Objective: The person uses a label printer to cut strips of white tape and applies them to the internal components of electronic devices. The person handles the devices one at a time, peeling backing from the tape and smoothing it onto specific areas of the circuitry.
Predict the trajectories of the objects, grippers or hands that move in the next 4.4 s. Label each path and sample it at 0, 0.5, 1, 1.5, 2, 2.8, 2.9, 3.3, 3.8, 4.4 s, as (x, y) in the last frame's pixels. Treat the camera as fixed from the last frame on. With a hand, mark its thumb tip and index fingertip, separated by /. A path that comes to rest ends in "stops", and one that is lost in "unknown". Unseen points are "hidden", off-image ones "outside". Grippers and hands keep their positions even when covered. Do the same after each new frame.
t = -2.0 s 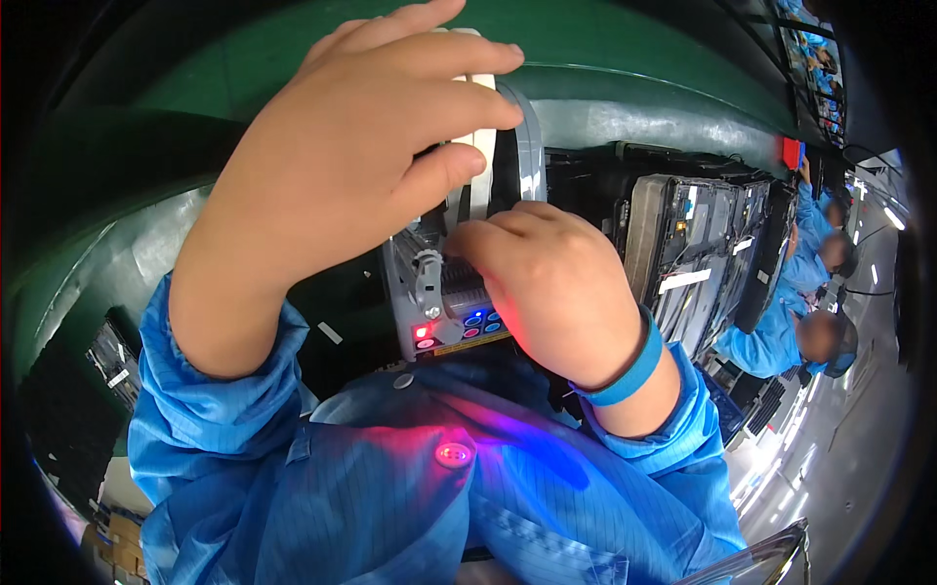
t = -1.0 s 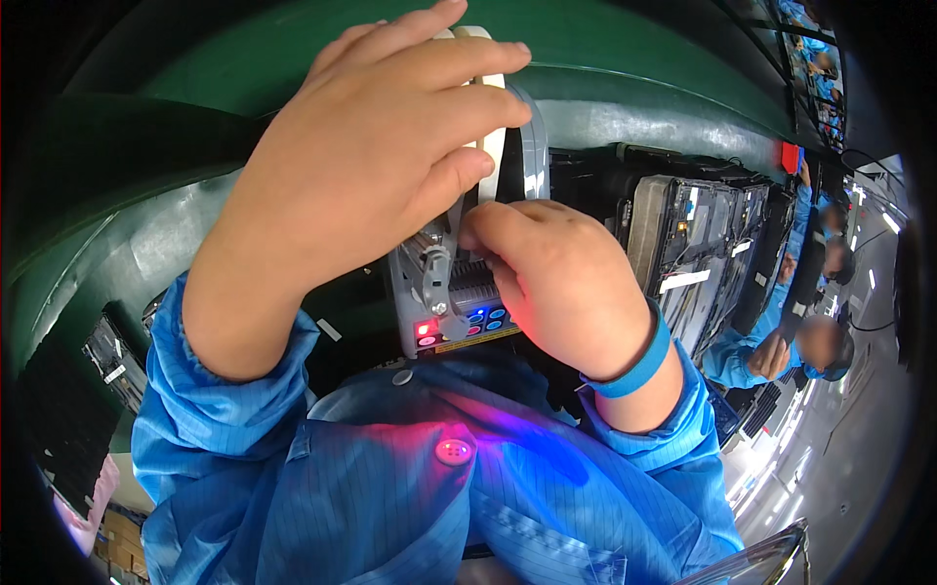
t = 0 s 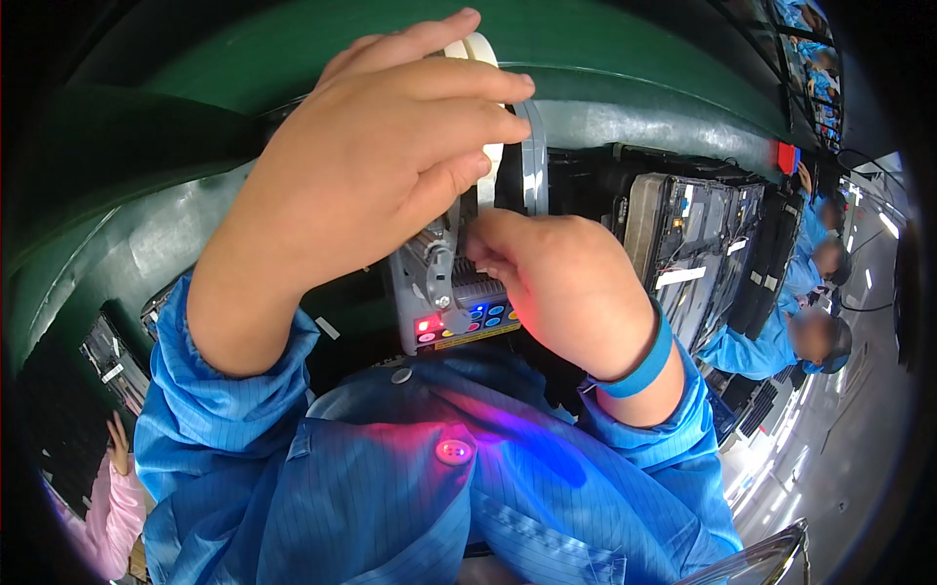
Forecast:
left hand: (485, 167)/(520, 132) (473, 169)/(509, 129) (449, 174)/(500, 134) (452, 169)/(491, 125) (427, 155)/(480, 89) (465, 156)/(462, 34) (466, 159)/(464, 35) (457, 154)/(466, 28) (464, 150)/(473, 34) (468, 94)/(462, 18)
right hand: (495, 261)/(487, 251) (503, 278)/(493, 259) (497, 288)/(467, 253) (498, 280)/(464, 232) (502, 252)/(481, 232) (493, 257)/(483, 250) (500, 243)/(498, 235) (494, 215)/(513, 186) (490, 194)/(506, 181) (496, 192)/(507, 168)

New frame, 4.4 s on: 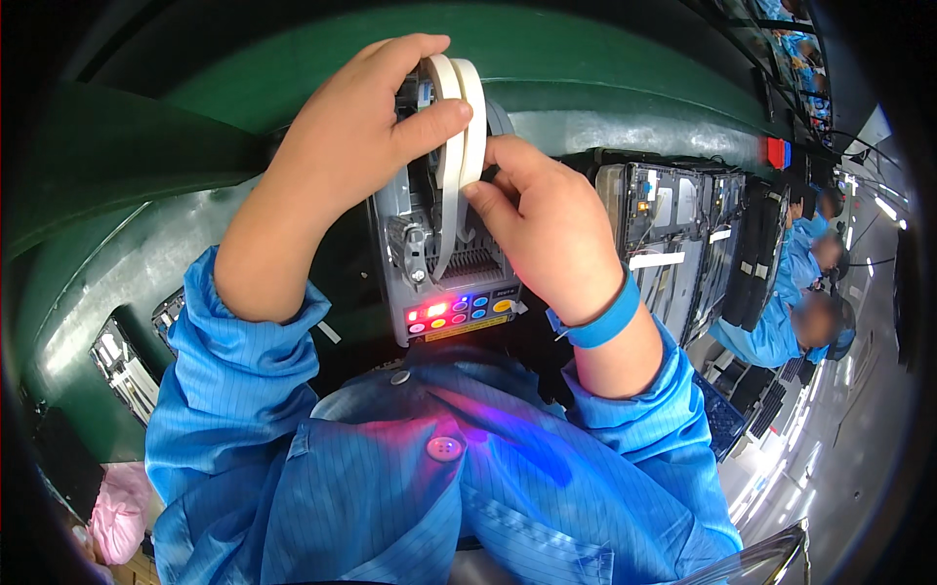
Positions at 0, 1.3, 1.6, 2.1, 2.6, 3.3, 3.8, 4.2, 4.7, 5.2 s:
left hand: (446, 107)/(438, 42) (466, 136)/(441, 45) (472, 169)/(470, 64) (457, 185)/(475, 85) (461, 189)/(484, 90) (464, 192)/(481, 91) (463, 194)/(480, 92) (460, 197)/(482, 95) (451, 191)/(476, 93) (447, 180)/(466, 88)
right hand: (476, 193)/(484, 172) (477, 212)/(486, 198) (475, 207)/(486, 193) (485, 230)/(479, 217) (483, 245)/(487, 233) (486, 264)/(482, 259) (483, 252)/(485, 249) (485, 262)/(484, 260) (482, 274)/(481, 263) (483, 270)/(481, 263)

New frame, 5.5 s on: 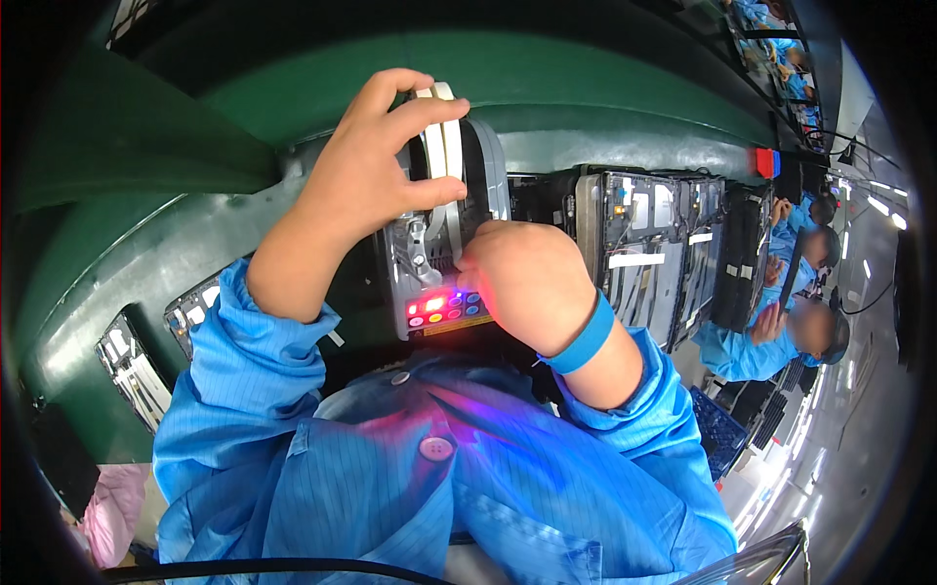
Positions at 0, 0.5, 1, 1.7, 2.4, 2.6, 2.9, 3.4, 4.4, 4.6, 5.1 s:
right hand: (472, 275)/(476, 265) (427, 247)/(437, 233) (451, 247)/(454, 243) (459, 266)/(452, 261) (468, 244)/(469, 239) (467, 252)/(473, 243) (458, 257)/(461, 253) (463, 259)/(460, 257) (448, 292)/(461, 276) (445, 284)/(459, 276) (447, 279)/(455, 273)

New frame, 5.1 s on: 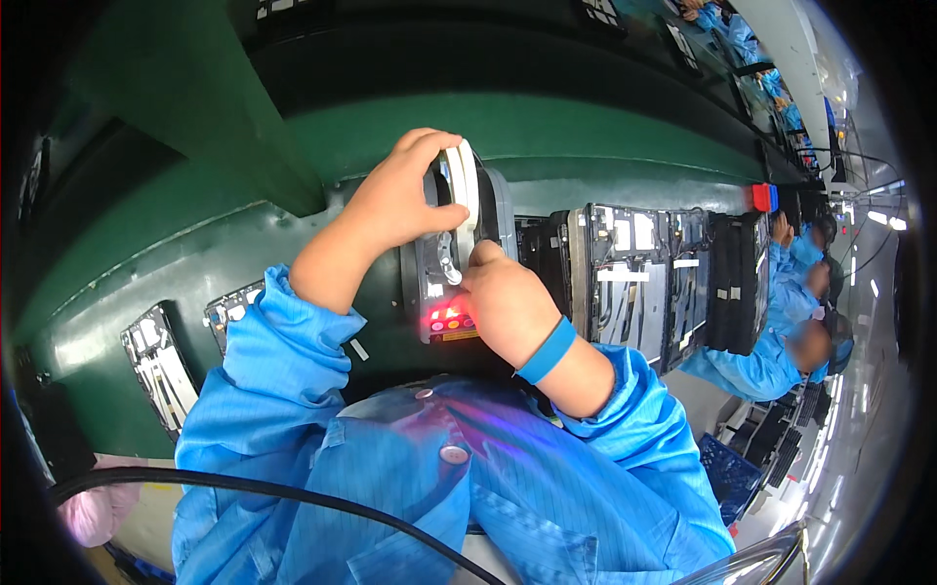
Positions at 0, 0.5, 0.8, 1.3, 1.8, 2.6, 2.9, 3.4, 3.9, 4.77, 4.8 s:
gray hinged dispenser roller cover: (442, 257) (442, 257) (444, 257) (441, 268) (470, 261) stops
left hand: (457, 212)/(457, 140) (441, 202)/(445, 157) (419, 281)/(423, 262) (411, 284)/(423, 255) (441, 277)/(468, 253) (429, 288)/(463, 265) (450, 313)/(474, 283) (455, 299)/(468, 280) (375, 362)/(382, 339) (435, 371)/(435, 347) (437, 368)/(435, 343)
right hand: (464, 298)/(471, 294) (468, 291)/(467, 292) (467, 293)/(464, 295) (458, 285)/(461, 278) (557, 351)/(560, 315) (556, 379)/(559, 362) (545, 365)/(546, 348) (520, 358)/(511, 332) (505, 342)/(498, 303) (500, 353)/(497, 302) (500, 354)/(498, 302)

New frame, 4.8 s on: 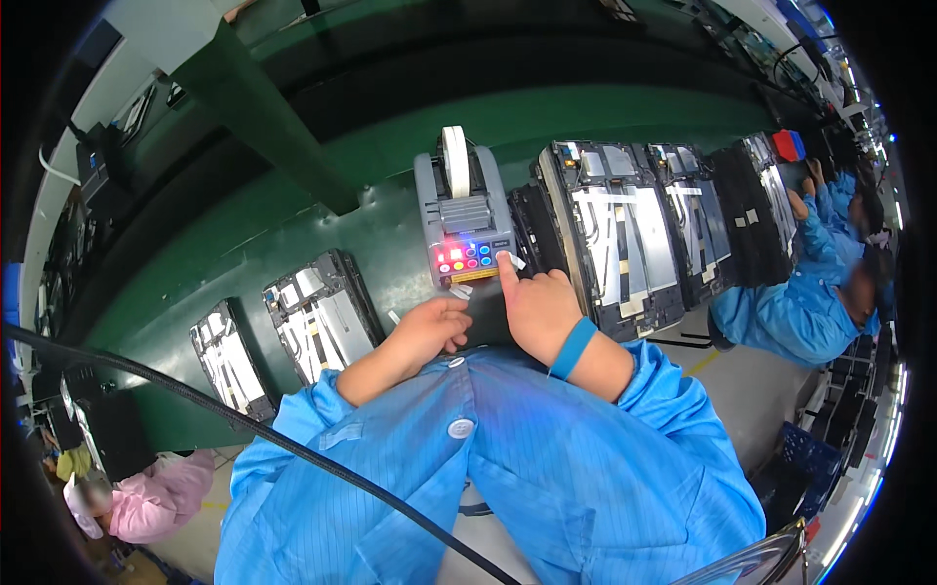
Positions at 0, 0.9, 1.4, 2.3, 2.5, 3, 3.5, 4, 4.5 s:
left hand: (462, 322)/(463, 306) (474, 265)/(481, 269) (474, 265)/(478, 270) (436, 355)/(438, 365) (438, 357)/(442, 363) (440, 299)/(448, 315) (458, 295)/(463, 300) (460, 287)/(467, 284) (467, 283)/(471, 286)
right hand: (517, 301)/(508, 254) (519, 298)/(517, 252) (523, 336)/(511, 303) (476, 279)/(474, 280) (481, 274)/(479, 278) (479, 278)/(479, 282) stops

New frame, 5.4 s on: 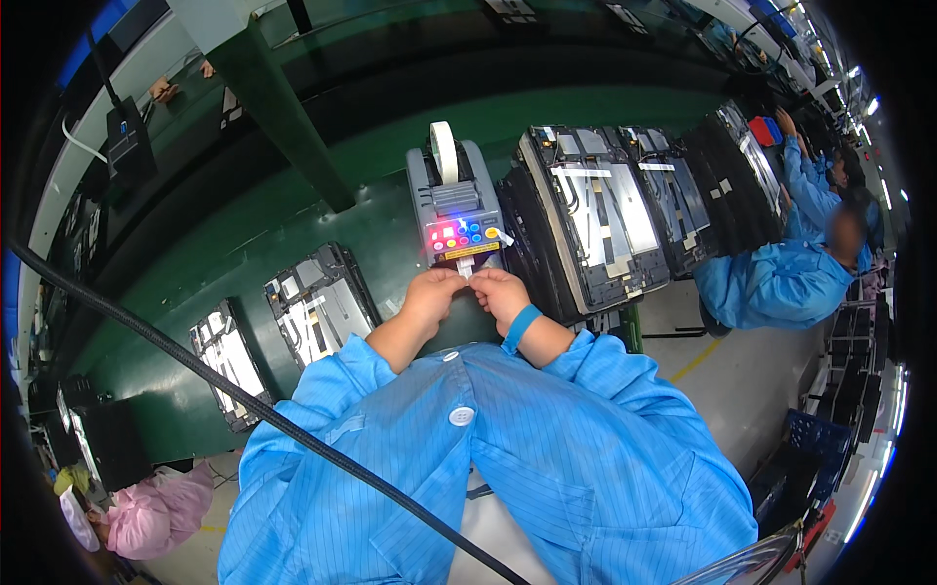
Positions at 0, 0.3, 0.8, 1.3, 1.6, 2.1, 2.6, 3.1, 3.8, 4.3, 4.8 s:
cut white tape strip: (468, 268) (468, 285) (465, 291) (475, 297) (469, 291) (482, 296) (516, 290) (527, 293) stops
cut white tape strip: (461, 268) (460, 285) (460, 292) (439, 301) (448, 307) (460, 333) (499, 320) (512, 316) (511, 313) (522, 316) (520, 309)
small white tape scrap: (392, 306) (392, 306) (392, 306) (392, 306) (392, 306) (392, 306) (392, 306) (392, 306) hidden hidden (440, 303)
left hand: (463, 277)/(462, 281) (462, 290)/(461, 295) (461, 297)/(459, 298) (439, 309)/(441, 311) (438, 312)/(445, 315) (444, 341)/(455, 333) (395, 279)/(397, 259) (389, 268)/(391, 265) (390, 306)/(392, 302) (447, 290)/(447, 285) (441, 306)/(444, 296)
right hand: (468, 277)/(469, 281) (468, 291)/(469, 294) (468, 295)/(469, 298) (477, 305)/(476, 307) (478, 306)/(471, 302) (470, 343)/(474, 304) (501, 332)/(510, 300) (512, 331)/(520, 304) (516, 327)/(518, 305) (524, 330)/(526, 309) (523, 323)/(525, 305)

